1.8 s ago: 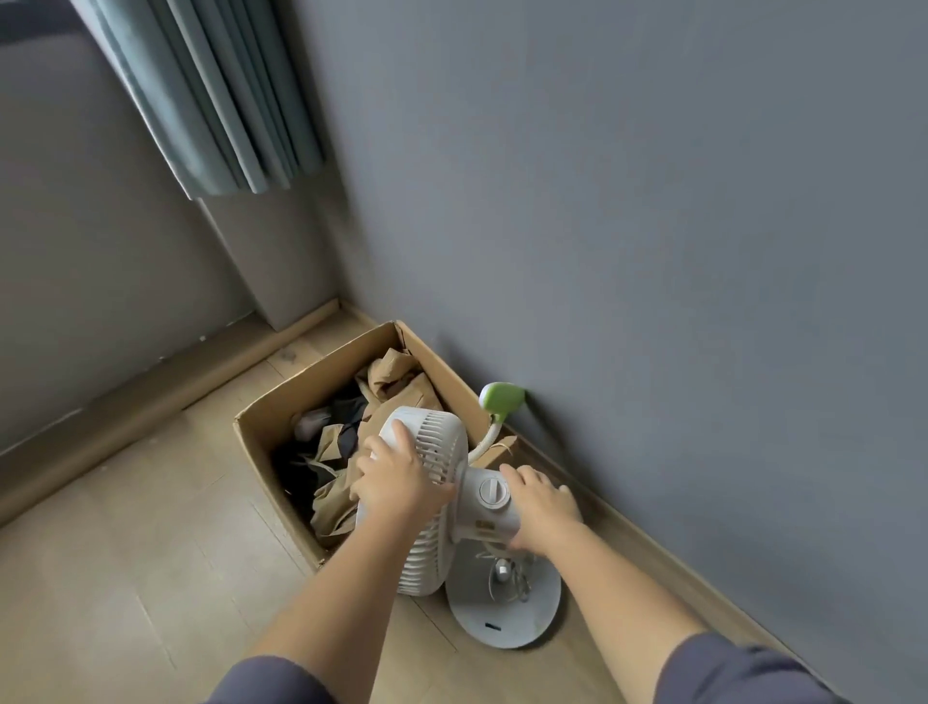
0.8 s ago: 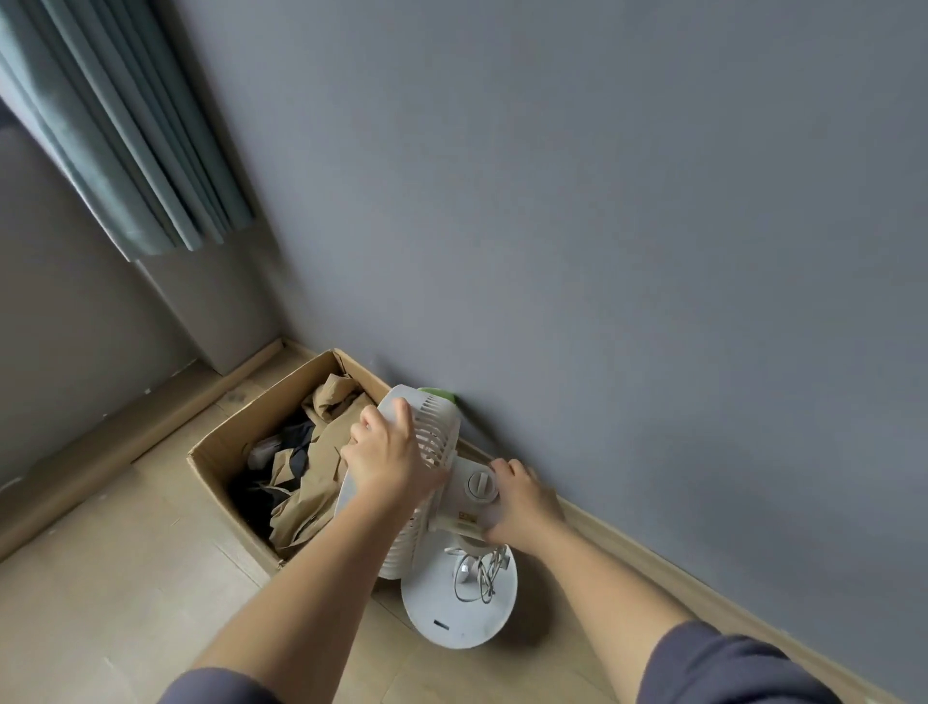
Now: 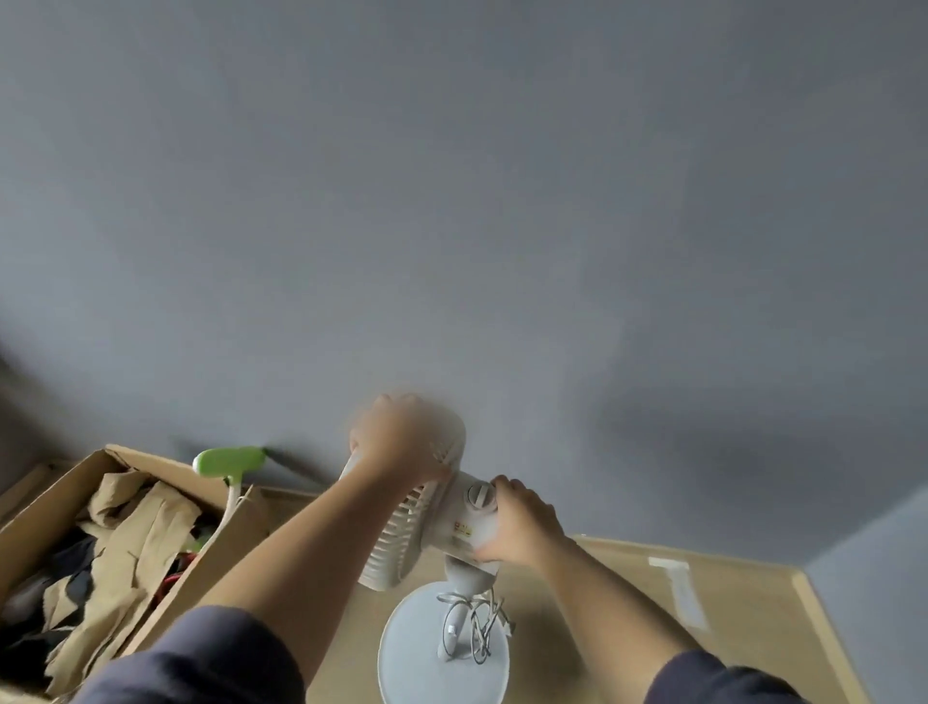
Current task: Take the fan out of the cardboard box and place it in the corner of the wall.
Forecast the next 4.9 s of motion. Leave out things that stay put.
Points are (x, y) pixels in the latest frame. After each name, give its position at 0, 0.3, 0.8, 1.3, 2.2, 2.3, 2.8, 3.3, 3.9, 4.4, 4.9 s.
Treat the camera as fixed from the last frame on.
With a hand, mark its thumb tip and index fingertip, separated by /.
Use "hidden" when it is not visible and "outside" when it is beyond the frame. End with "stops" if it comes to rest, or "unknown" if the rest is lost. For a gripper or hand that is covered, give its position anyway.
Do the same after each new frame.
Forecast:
white pedestal fan: (442, 520) (543, 510) (762, 520) (918, 511) outside outside outside outside outside outside outside
white power cord with plug: (480, 620) (561, 610) (779, 618) outside outside outside outside outside outside outside outside
left hand: (451, 471)/(407, 410) (560, 460)/(522, 397) (795, 469)/(740, 398) outside/(891, 384) outside outside outside outside outside outside outside
right hand: (463, 549)/(492, 496) (570, 545)/(592, 497) (789, 561)/(804, 506) outside outside outside outside outside outside outside outside

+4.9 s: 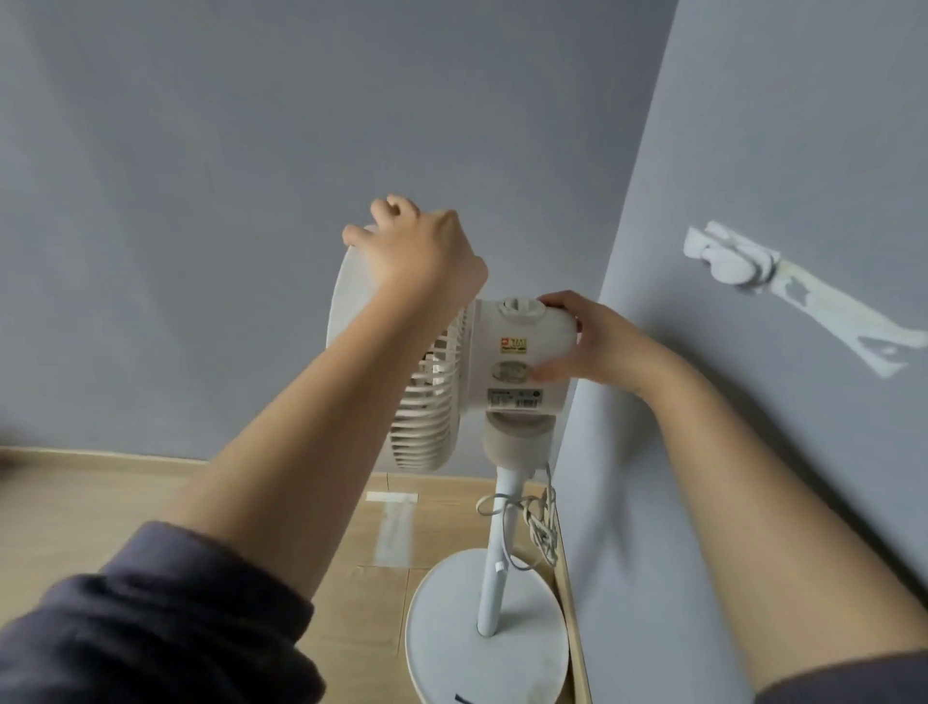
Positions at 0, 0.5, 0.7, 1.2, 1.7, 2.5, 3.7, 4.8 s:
white pedestal fan: (486, 377) (453, 390) (451, 387) (460, 392) (480, 381) (498, 375) (507, 400) (480, 388)
white power cord with plug: (534, 523) (525, 578) (514, 576) (515, 592) (503, 601) (525, 572) (540, 578) (515, 595)
left hand: (449, 263)/(439, 247) (417, 287)/(397, 252) (425, 295)/(407, 237) (425, 366)/(403, 232) (449, 275)/(431, 217) (468, 322)/(441, 228) (462, 310)/(455, 230) (428, 294)/(439, 225)
right hand: (527, 380)/(529, 309) (490, 394)/(500, 312) (490, 393)/(504, 310) (499, 407)/(515, 319) (505, 410)/(556, 343) (556, 394)/(574, 327) (560, 419)/(555, 341) (527, 420)/(544, 328)

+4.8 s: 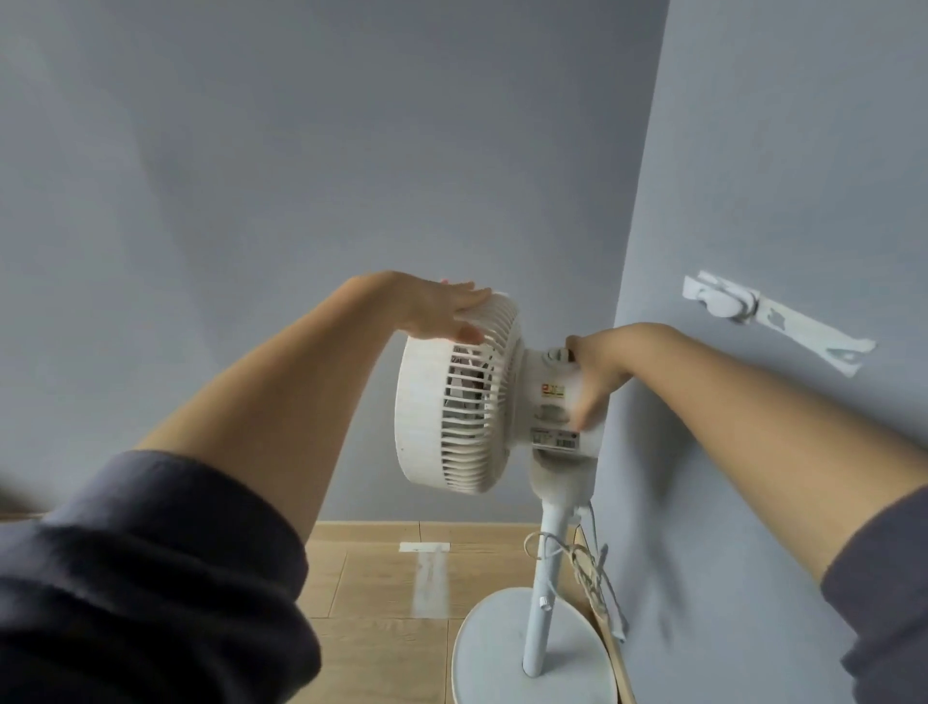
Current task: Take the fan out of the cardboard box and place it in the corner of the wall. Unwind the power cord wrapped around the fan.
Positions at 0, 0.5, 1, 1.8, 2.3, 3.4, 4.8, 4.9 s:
white pedestal fan: (529, 409) (533, 407) (537, 408) (509, 413) stops
white power cord with plug: (583, 566) (578, 555) (590, 541) (574, 562) (565, 567) (551, 552) (590, 551) (591, 548)
left hand: (487, 335)/(487, 284) (497, 343)/(501, 285) (502, 346)/(486, 287) (497, 362)/(485, 306) (497, 496)/(509, 460) (503, 596)/(512, 583) (558, 579)/(554, 553) (561, 577)/(557, 555)
right hand: (571, 433)/(573, 361) (581, 431)/(572, 358) (591, 425)/(572, 364) (551, 429)/(557, 345) (567, 485)/(591, 429) (568, 567)/(575, 582) (574, 546)/(568, 550) (568, 548)/(566, 557)

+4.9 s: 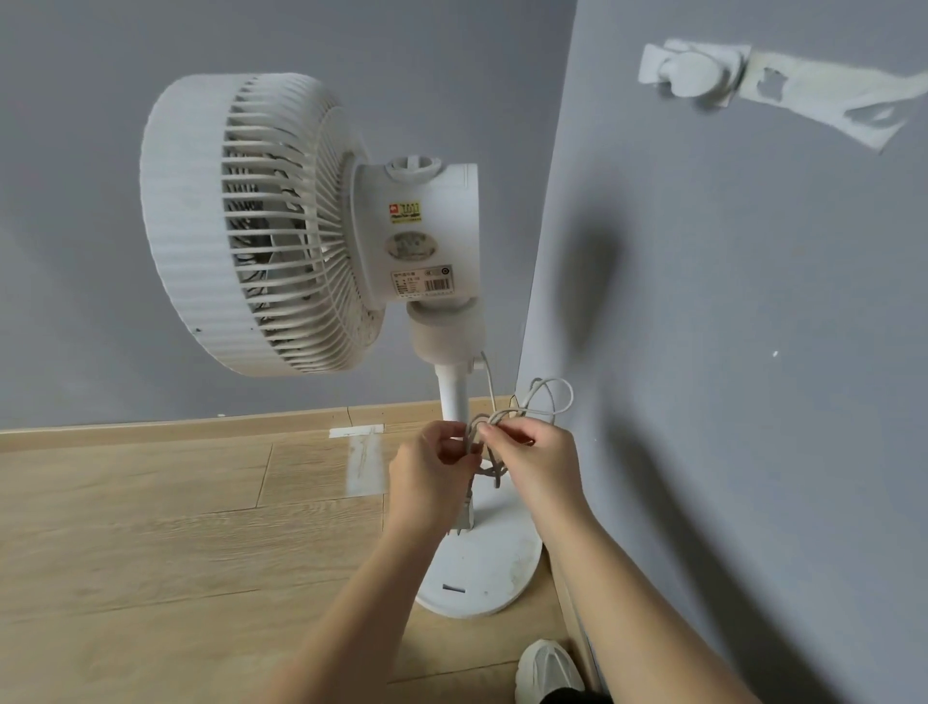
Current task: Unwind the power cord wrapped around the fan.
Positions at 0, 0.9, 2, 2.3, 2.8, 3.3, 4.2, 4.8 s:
white power cord with plug: (502, 424) (494, 434) (485, 427) (485, 429) (482, 432) (488, 426) (492, 435) (504, 445)
left hand: (475, 455)/(472, 432) (436, 447)/(445, 434) (448, 417)/(459, 431) (436, 405)/(458, 424) (459, 413)/(444, 437) (442, 413)/(456, 426) (425, 445)/(449, 430) (429, 438)/(446, 438)
right hand: (483, 424)/(481, 434) (532, 418)/(530, 428) (549, 409)/(541, 407) (532, 403)/(510, 400) (491, 405)/(478, 413) (514, 396)/(517, 399) (544, 388)/(552, 398) (570, 379)/(587, 405)

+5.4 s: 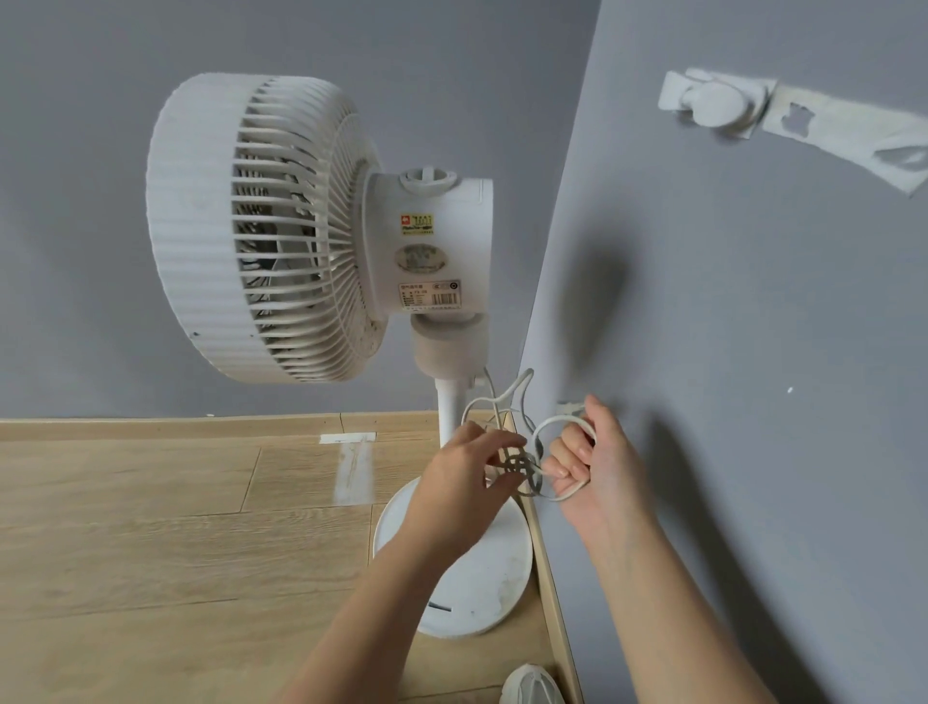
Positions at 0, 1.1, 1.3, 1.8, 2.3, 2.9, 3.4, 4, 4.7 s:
white power cord with plug: (522, 457) (505, 453) (501, 448) (472, 454) (473, 449) (477, 453) (466, 462) (461, 453) (458, 441)
left hand: (520, 470)/(526, 441) (476, 432)/(486, 436) (451, 420)/(473, 423) (406, 418)/(447, 429) (364, 390)/(458, 424) (421, 417)/(443, 428) (417, 465)/(431, 471) (435, 458)/(440, 470) (414, 446)/(431, 448)
right hand: (582, 398)/(588, 430) (546, 445)/(531, 423) (556, 448)/(539, 432) (528, 473)/(495, 470) (501, 476)/(503, 438) (515, 456)/(483, 455) (515, 465)/(493, 466) (488, 465)/(468, 449) (471, 481)/(430, 459)

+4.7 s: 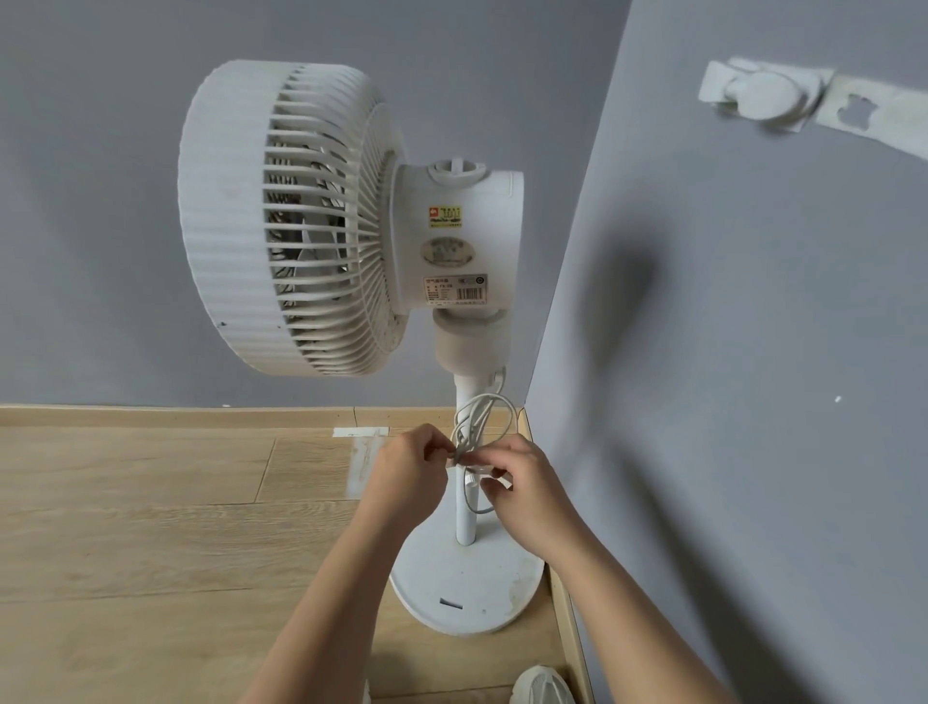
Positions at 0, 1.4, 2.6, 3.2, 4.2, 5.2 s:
white power cord with plug: (477, 440) (496, 447) (494, 454) (511, 465) (497, 464) (491, 473)
left hand: (433, 443)/(450, 446) (431, 441)/(448, 457) (414, 435)/(437, 447) (471, 452)/(465, 442) (455, 429)/(462, 428) (446, 478)/(479, 445)
right hand: (490, 481)/(449, 457) (530, 421)/(529, 445) (546, 403)/(528, 414) (568, 395)/(538, 389) (557, 443)/(538, 447) (490, 448)/(477, 469)

